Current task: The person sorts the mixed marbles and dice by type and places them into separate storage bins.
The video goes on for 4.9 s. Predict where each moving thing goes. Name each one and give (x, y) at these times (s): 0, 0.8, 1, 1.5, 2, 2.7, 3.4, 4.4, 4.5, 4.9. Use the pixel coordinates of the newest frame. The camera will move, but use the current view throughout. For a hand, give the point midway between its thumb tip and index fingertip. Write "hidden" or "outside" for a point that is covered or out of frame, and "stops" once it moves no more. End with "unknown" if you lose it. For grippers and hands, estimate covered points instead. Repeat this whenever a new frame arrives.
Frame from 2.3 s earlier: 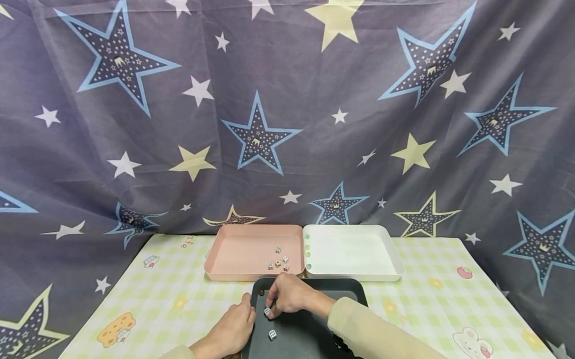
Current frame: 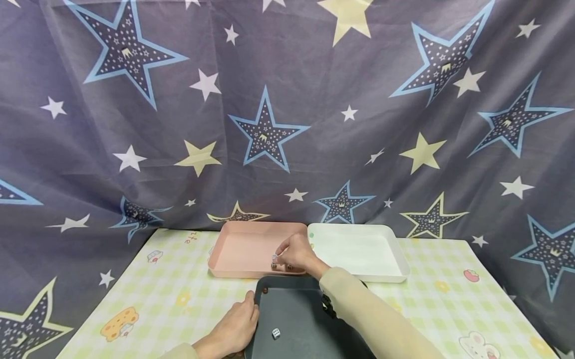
right hand: (269, 258) (270, 251) (271, 248) (272, 255) (267, 269) (264, 284) (261, 292) (256, 298) stops

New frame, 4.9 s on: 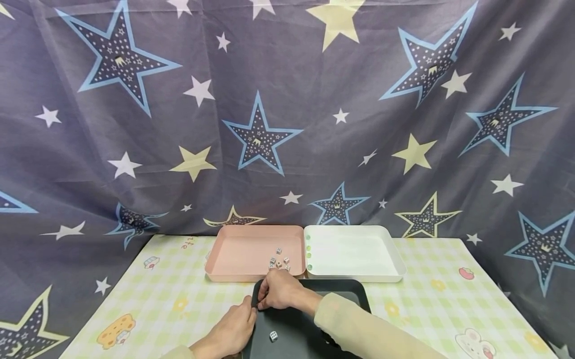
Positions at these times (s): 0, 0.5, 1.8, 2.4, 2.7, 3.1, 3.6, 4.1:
brown marble: hidden hidden (299, 264) (318, 258) (321, 259) (325, 259) (324, 264) (312, 252)
right hand: (253, 305) (256, 302) (291, 264) (310, 257) (314, 258) (318, 259) (319, 257) (313, 258)

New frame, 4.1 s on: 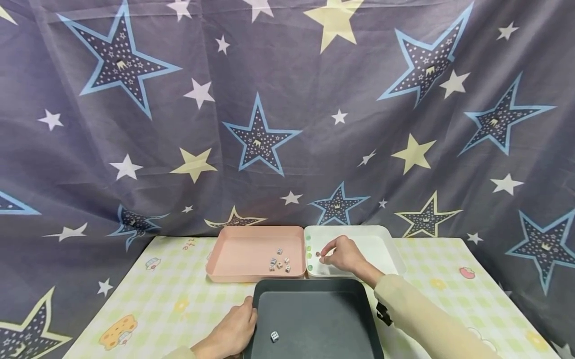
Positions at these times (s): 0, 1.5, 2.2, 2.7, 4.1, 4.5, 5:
white die: (274, 336) (274, 336) (274, 336) (274, 335) (279, 323) (277, 322) (279, 312)
right hand: (314, 258) (280, 297) (273, 320) (270, 330) (274, 320) (272, 321) (273, 311)

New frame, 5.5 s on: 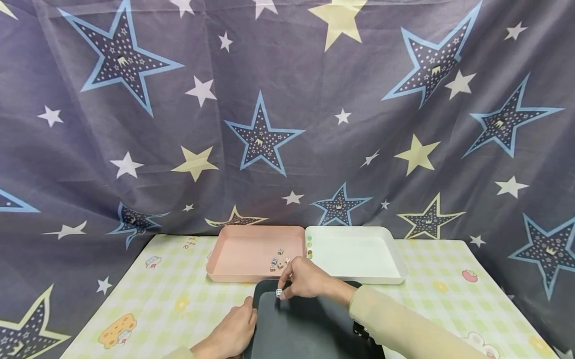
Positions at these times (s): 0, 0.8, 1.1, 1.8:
white die: (279, 293) (282, 271) (276, 266) (272, 266)
right hand: (274, 293) (275, 272) (273, 267) (266, 266)

